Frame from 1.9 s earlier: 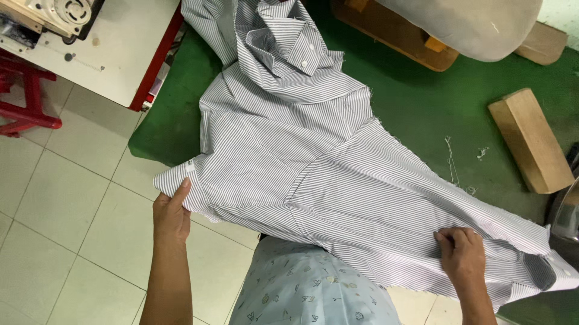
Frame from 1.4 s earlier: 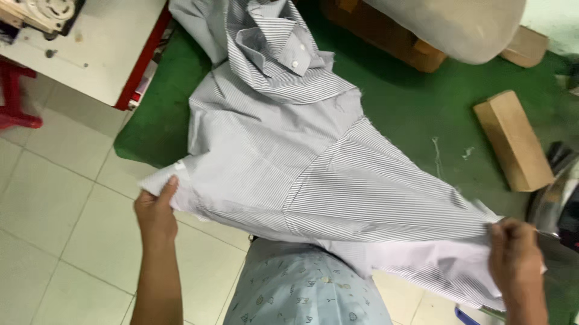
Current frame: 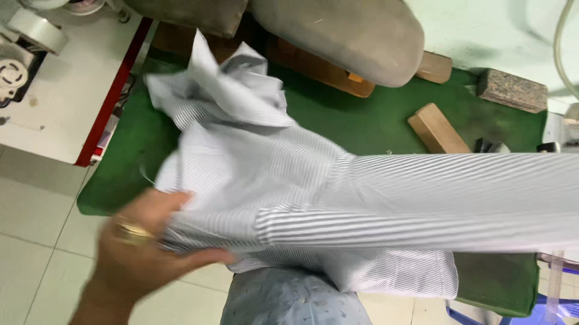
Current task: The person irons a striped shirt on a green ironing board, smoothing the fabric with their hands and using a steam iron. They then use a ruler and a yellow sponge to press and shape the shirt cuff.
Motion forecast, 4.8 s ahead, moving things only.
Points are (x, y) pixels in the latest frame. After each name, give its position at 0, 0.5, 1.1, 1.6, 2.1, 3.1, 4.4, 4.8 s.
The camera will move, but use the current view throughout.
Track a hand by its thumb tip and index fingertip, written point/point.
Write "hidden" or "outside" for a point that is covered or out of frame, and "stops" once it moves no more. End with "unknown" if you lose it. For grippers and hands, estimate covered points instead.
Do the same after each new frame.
striped shirt: (299, 185) (214, 153) (283, 166) (272, 154) (259, 160) (254, 149) (259, 148) (257, 144)

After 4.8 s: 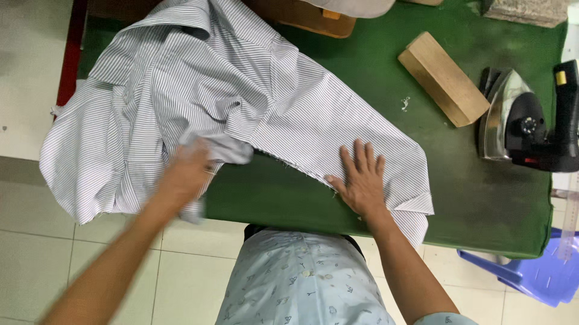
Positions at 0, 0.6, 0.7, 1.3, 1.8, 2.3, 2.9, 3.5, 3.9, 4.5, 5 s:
striped shirt: (231, 113) (230, 120) (229, 120) (230, 125) (231, 117) (237, 117) (233, 107) (240, 114) (255, 118) (278, 119) (287, 123)
left hand: (205, 172)/(210, 163) (231, 171)/(233, 167) (233, 181)/(234, 166) (245, 172)/(251, 164) (260, 61)/(256, 59) (247, 48)/(242, 51) (285, 120)/(299, 93) (247, 157)/(261, 139) (308, 150)/(310, 126) (339, 151)/(332, 126) (345, 153)/(335, 127)
right hand: (327, 181)/(343, 153) (348, 187)/(371, 159) (359, 191)/(382, 164) (321, 89)/(321, 82) (319, 91)/(329, 86) (333, 80)/(342, 92) (375, 138)/(393, 139) (407, 222)/(446, 208) (394, 237)/(430, 225) (418, 248)/(444, 222) (470, 251)/(456, 232)

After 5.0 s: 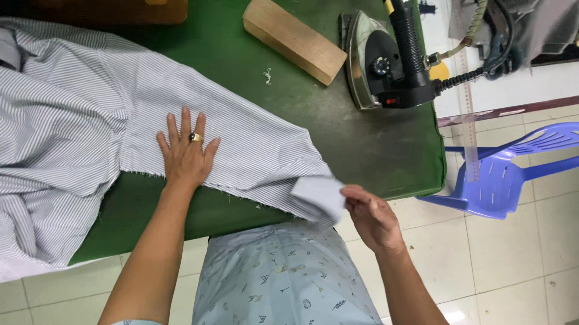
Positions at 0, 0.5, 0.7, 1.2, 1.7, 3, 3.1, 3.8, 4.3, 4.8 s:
right hand: (356, 206)/(346, 190) (302, 227)/(316, 215) (320, 199)/(323, 204) (319, 202)/(331, 199) (368, 179)/(378, 172) (297, 209)/(305, 198) (292, 214)/(292, 206) (357, 173)/(354, 184) (357, 182)/(361, 178) (365, 171)/(370, 152)

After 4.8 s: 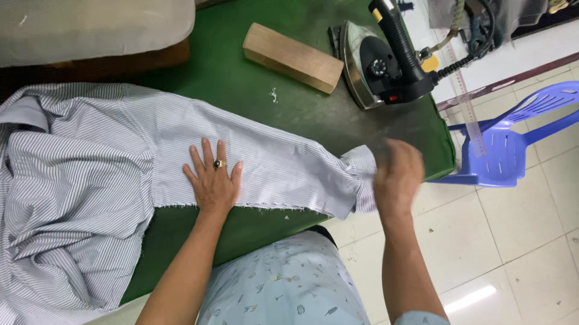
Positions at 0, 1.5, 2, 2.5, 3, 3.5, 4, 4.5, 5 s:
striped shirt: (145, 176) (113, 192) (115, 178) (130, 186) (128, 184) (126, 183) (119, 181) (112, 183) (127, 185)
left hand: (242, 167)/(221, 146) (194, 153)/(176, 136) (152, 105)/(145, 97) (150, 107)/(138, 97) (111, 104)/(105, 100) (91, 86)/(89, 87) (108, 81)/(100, 81) (186, 134)/(179, 108) (200, 183)/(200, 174)
right hand: (381, 166)/(382, 147) (243, 159)/(264, 133) (231, 147)/(256, 123) (174, 148)/(172, 127) (164, 147)/(164, 113) (164, 147)/(163, 114) (164, 146)/(167, 115) (265, 158)/(294, 135) (274, 157)/(264, 150)

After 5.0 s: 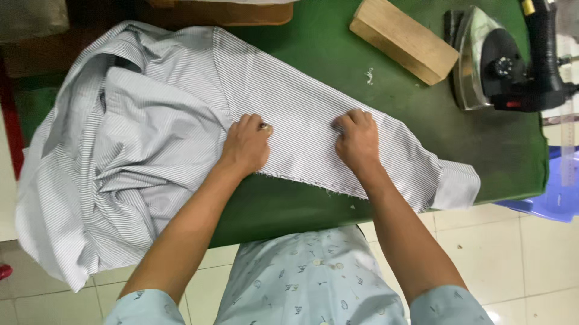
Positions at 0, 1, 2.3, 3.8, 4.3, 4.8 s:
left hand: (267, 153)/(268, 143) (332, 191)/(324, 192) (252, 152)/(250, 145) (231, 136)/(232, 140) (211, 161)/(191, 156) (221, 155)/(214, 160)
right hand: (345, 141)/(338, 131) (387, 204)/(385, 201) (374, 177)/(373, 172) (333, 133)/(362, 109) (237, 166)/(226, 152) (235, 164)/(225, 151)

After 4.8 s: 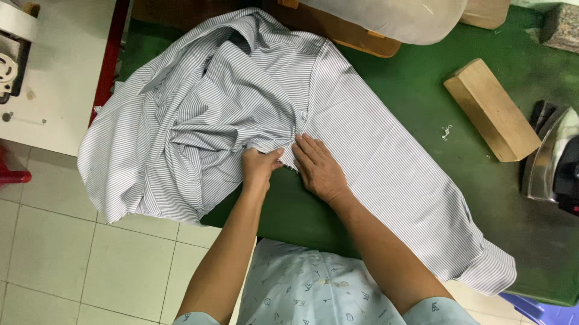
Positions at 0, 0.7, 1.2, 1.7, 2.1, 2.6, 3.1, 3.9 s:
left hand: (283, 151)/(274, 153) (282, 151)/(280, 162) (283, 156)/(275, 155) (284, 155)/(279, 164) (284, 154)/(280, 162) (284, 152)/(271, 162) (373, 153)/(376, 124) (385, 173)/(385, 145)
right hand: (295, 165)/(292, 150) (289, 172)/(286, 152) (304, 171)/(304, 149) (296, 162)/(292, 152) (311, 153)/(317, 134) (371, 155)/(409, 145) (390, 180)/(425, 168) (408, 187)/(447, 185)

